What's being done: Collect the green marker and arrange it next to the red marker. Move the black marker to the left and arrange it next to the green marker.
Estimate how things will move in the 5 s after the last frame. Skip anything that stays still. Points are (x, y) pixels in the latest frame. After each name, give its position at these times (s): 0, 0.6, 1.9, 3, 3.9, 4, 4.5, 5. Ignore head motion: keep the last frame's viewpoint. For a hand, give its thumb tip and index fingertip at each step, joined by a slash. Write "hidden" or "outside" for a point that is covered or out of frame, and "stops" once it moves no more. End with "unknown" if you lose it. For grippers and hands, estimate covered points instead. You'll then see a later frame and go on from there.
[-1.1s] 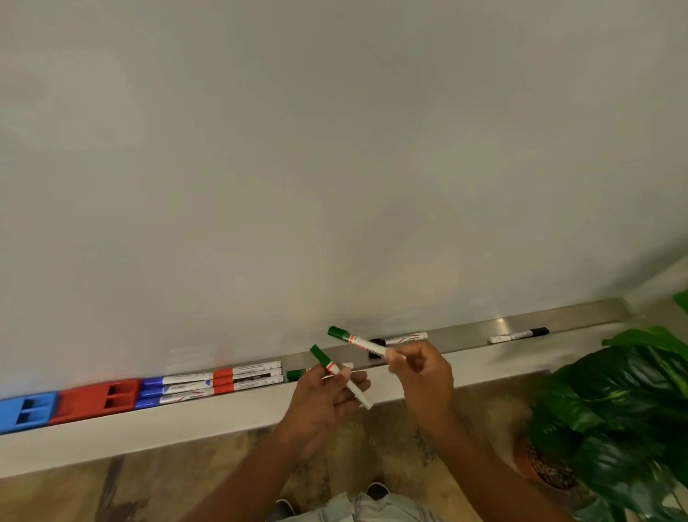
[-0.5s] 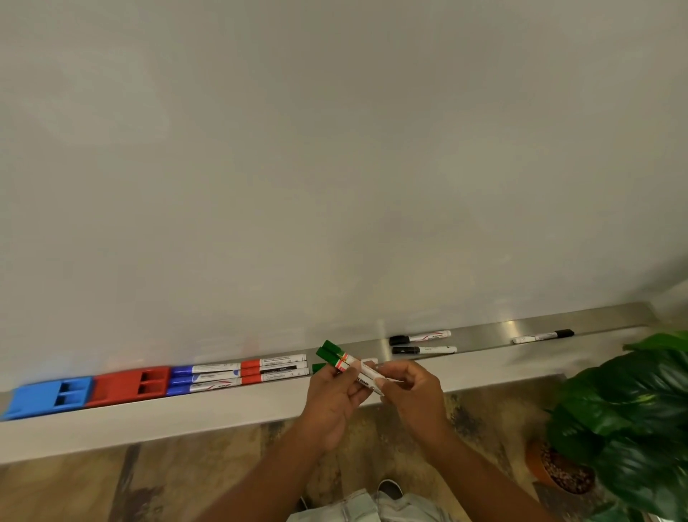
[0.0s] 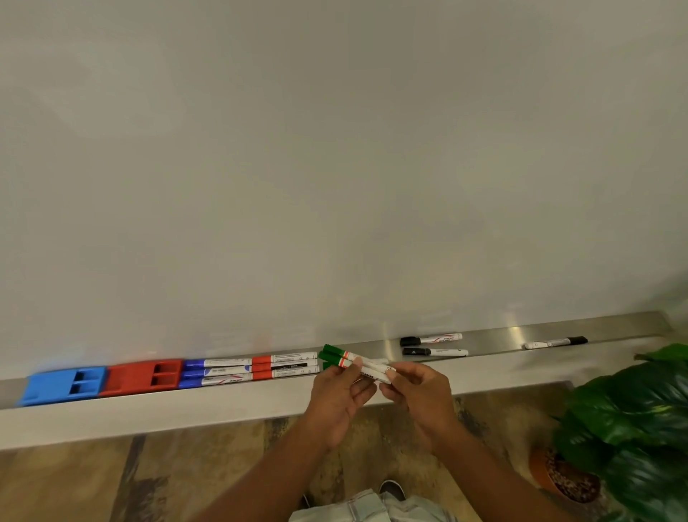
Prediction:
green-capped white marker: (358, 360) (363, 348) (350, 349) stops
green-capped white marker: (353, 367) (363, 355) (351, 356) stops
black-capped white marker: (431, 339) (431, 339) (432, 339) (412, 349) stops
black-capped white marker: (435, 352) (435, 352) (438, 353) (427, 357) (415, 357) stops
black-capped white marker: (555, 342) (555, 342) (555, 342) (555, 342) (555, 342) (555, 342) (561, 342) (523, 338)
left hand: (360, 363)/(367, 363) (390, 390)/(371, 346) (374, 396)/(352, 351) (374, 399)/(353, 353) (373, 398)/(354, 352) (377, 397)/(357, 352) (387, 392)/(373, 348) (384, 390)/(370, 347)
right hand: (390, 374)/(389, 367) (391, 351)/(390, 346) (423, 344)/(417, 344) (434, 344)/(434, 345) (462, 356)/(456, 350) (486, 354)/(479, 342) (543, 352)/(534, 338) (511, 341)/(497, 339)

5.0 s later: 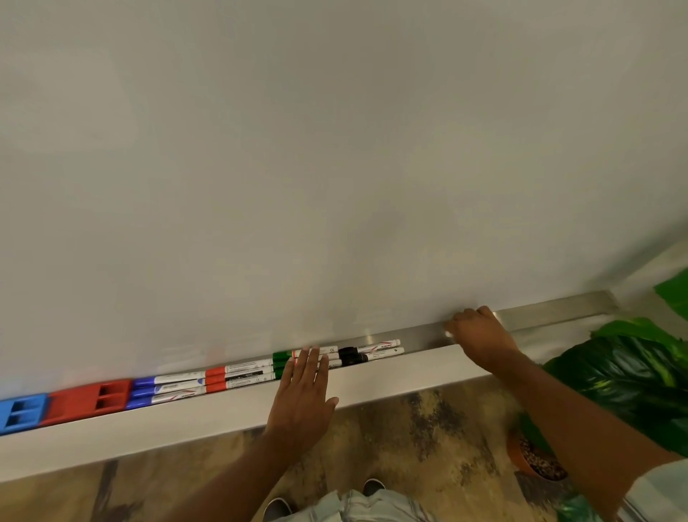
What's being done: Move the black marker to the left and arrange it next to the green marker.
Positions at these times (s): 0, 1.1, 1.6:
black-capped white marker: (473, 327) (389, 335) (382, 340)
left hand: (339, 391)/(323, 349) (326, 392)/(309, 351) (324, 393)/(305, 352)
right hand: (462, 331)/(450, 330) (415, 325)/(422, 333) (412, 330)/(413, 341)

